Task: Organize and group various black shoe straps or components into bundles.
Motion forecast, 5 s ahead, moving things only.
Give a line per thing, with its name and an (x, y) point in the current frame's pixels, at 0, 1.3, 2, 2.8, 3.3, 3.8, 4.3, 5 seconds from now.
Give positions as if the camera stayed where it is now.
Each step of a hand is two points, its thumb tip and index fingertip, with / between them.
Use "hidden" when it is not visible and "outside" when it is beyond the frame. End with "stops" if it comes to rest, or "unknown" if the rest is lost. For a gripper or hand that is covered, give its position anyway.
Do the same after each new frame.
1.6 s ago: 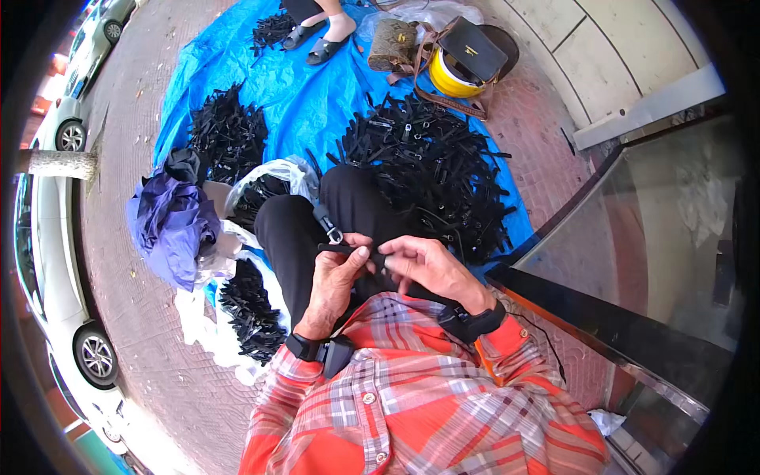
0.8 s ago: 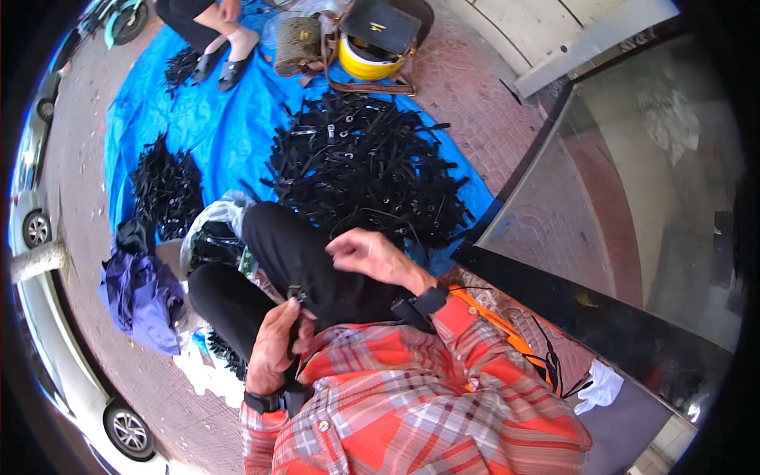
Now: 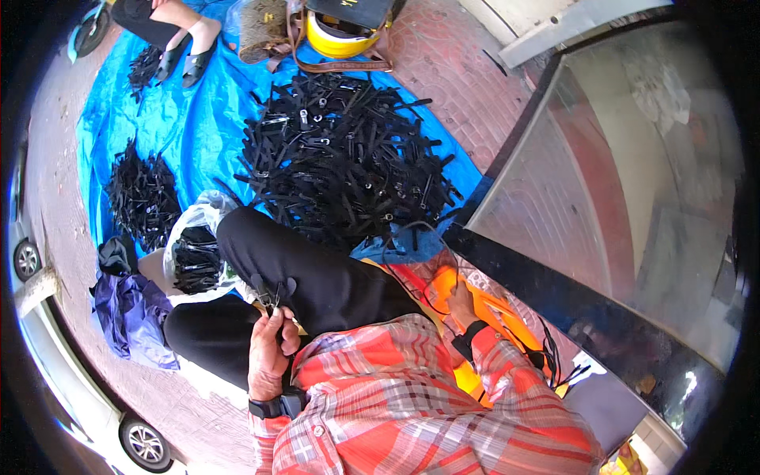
small bunch of black buckle straps: (273, 302) (247, 311) (309, 224) hidden hidden hidden hidden hidden
handful of black straps: hidden hidden hidden hidden hidden hidden (373, 179) (352, 193)
left hand: (276, 309)/(287, 315) (254, 321)/(266, 325) (319, 241)/(332, 233) (248, 348)/(253, 342) (253, 349)/(260, 344) (257, 354)/(262, 349) (251, 299)/(256, 287) (362, 206)/(356, 182)
right hand: (448, 288)/(451, 287) (375, 200)/(368, 170) (351, 200)/(354, 193) (360, 218)/(379, 189) (360, 199)/(363, 181) (347, 207)/(329, 174) (360, 168)/(358, 152) (339, 177)/(345, 162)

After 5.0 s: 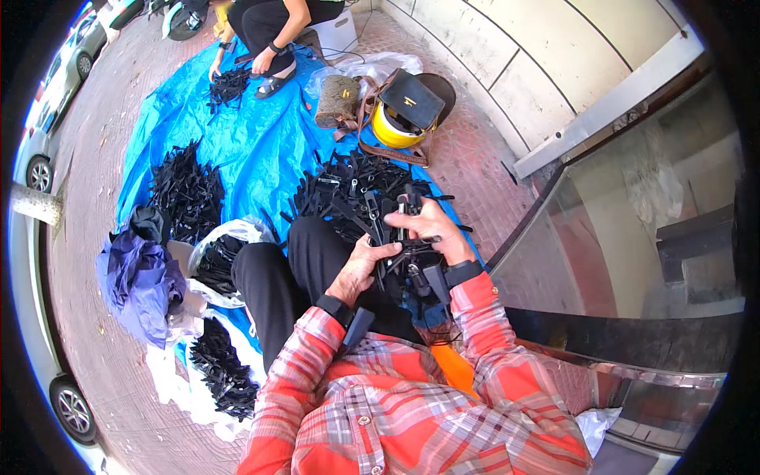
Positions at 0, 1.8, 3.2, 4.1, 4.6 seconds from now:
handful of black straps: (395, 235) (381, 256) (374, 259) (371, 261) (364, 263)
aligned bundle of black straps: hidden (462, 207) (481, 245) (419, 251) (456, 260)
left hand: (400, 246)/(398, 231) (396, 277)/(393, 246) (389, 270)/(382, 242) (387, 272)/(377, 241) (379, 262)/(369, 238)
right hand: (392, 218)/(396, 212) (441, 196)/(438, 201) (454, 248)/(461, 236) (407, 265)/(415, 248) (431, 260)/(439, 249)

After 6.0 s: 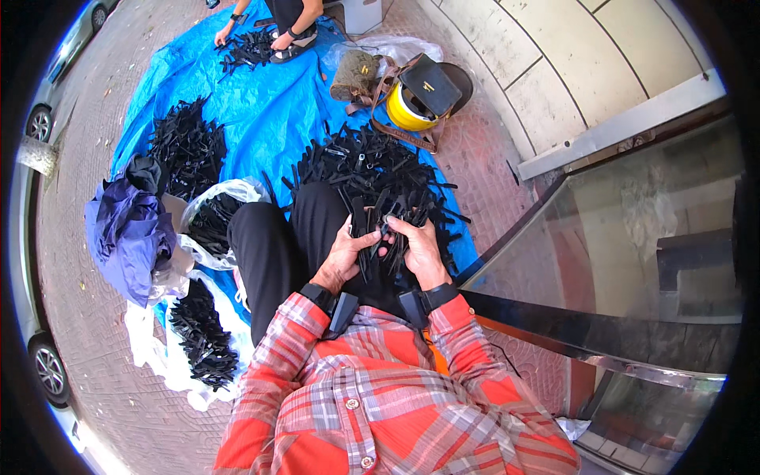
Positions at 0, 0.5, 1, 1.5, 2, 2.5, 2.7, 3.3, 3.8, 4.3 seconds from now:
handful of black straps: (365, 232) (349, 234) (220, 273) (222, 259) (314, 253) (345, 266) (344, 266) (339, 266) (336, 264) (329, 269)
aligned bundle of black straps: (404, 234) (406, 198) (248, 218) (229, 215) hidden hidden hidden hidden hidden hidden
left hand: (383, 235)/(377, 211) (368, 232)/(361, 215) (230, 271)/(224, 255) (231, 253)/(228, 241) (320, 245)/(319, 231) (350, 251)/(355, 245) (348, 255)/(352, 243) (340, 252)/(342, 237) (348, 252)/(352, 243) (338, 257)/(352, 245)
right hand: (391, 219)/(392, 213) (399, 185)/(395, 182) (236, 219)/(238, 218) (221, 221)/(234, 196) (357, 222)/(358, 211) (373, 299)/(361, 292) (415, 234)/(406, 235) (371, 297)/(353, 287) (401, 237)/(406, 233) (417, 199)/(410, 211)

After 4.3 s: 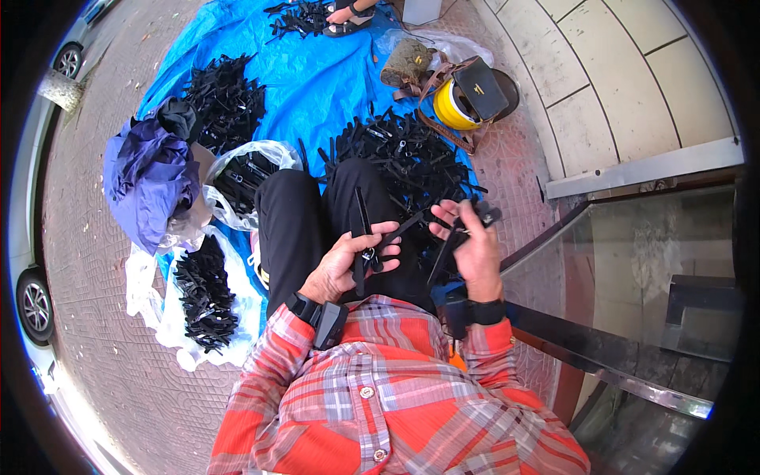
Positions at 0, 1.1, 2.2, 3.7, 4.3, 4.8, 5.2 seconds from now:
handful of black straps: (367, 247) (381, 241) (402, 227) (252, 196) hidden hidden hidden
left hand: (380, 237)/(393, 227) (395, 249)/(400, 260) (372, 218)/(394, 218) (250, 196)/(235, 195) (251, 189)/(231, 190) (296, 166)/(286, 161) (295, 168)/(284, 156)
right hand: (470, 195)/(460, 205) (404, 233)/(404, 236) (394, 239)/(391, 221) (390, 173)/(389, 170) (278, 155)/(280, 158) (291, 144)/(288, 137) (281, 118)/(280, 118)

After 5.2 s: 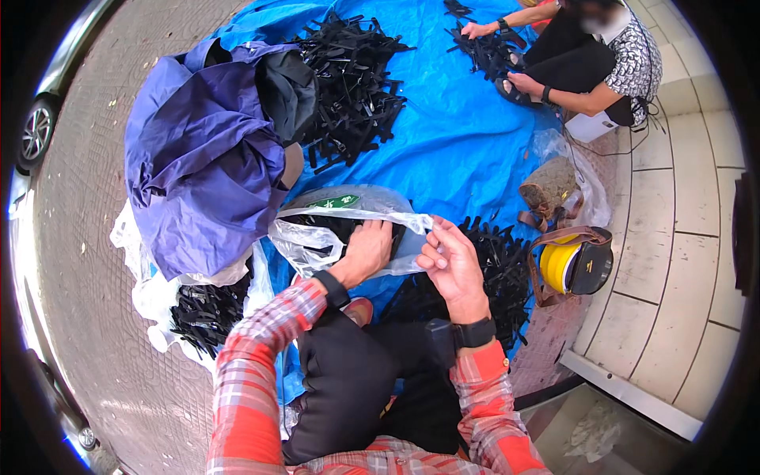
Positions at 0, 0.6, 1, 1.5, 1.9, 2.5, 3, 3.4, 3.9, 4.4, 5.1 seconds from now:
handful of black buckle straps: hidden hidden hidden hidden hidden hidden hidden (486, 379) (523, 404) (486, 396) (486, 403)
left hand: (392, 246)/(387, 222) (376, 251)/(388, 221) (327, 246)/(329, 203) (324, 245)/(346, 205) (318, 254)/(336, 229) (272, 401)/(278, 378) (282, 408)/(290, 402) (462, 396)/(471, 384) (524, 422)/(526, 384) (495, 406)/(497, 399) (486, 410)/(487, 408)
right hand: (439, 227)/(433, 217) (401, 245)/(400, 219) (428, 224)/(427, 203) (423, 227)/(426, 205) (480, 262)/(476, 242) (407, 332)/(443, 317) (421, 332)/(428, 317) (495, 371)/(508, 351) (533, 400)/(536, 392) (527, 400)/(522, 379) (525, 425)/(521, 424)

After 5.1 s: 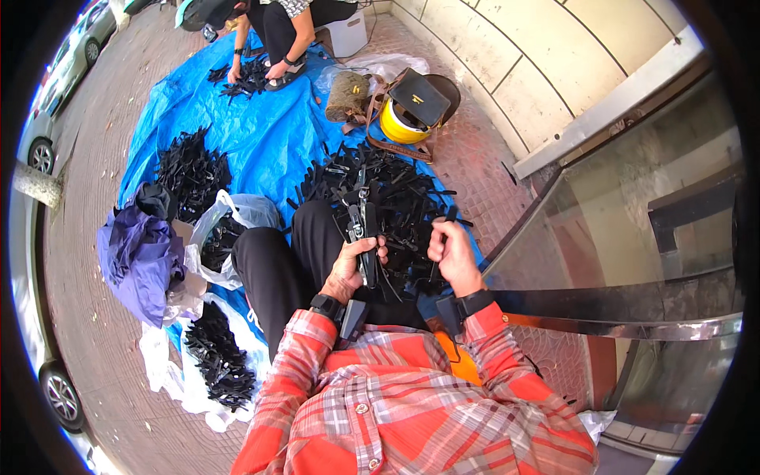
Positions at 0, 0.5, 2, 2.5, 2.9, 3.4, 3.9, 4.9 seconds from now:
handful of black buckle straps: (366, 234) (368, 234) (371, 236) (370, 239) (375, 239) (371, 235) (368, 240) (370, 251)
aligned bundle of black straps: hidden (416, 231) (443, 218) (413, 239) (410, 241) (421, 256) (436, 254) (390, 298)
left hand: (371, 239)/(380, 238) (381, 244)/(382, 240) (378, 258)/(384, 226) (379, 256)/(386, 223) (386, 252)/(389, 233) (383, 249)/(383, 222) (371, 245)/(379, 220) (371, 244)/(384, 235)
right hand: (438, 221)/(437, 225) (419, 212)/(414, 213) (439, 200)/(425, 195) (399, 230)/(400, 236) (393, 230)/(396, 229) (402, 252)/(407, 252) (418, 261)/(422, 249) (401, 292)/(384, 287)

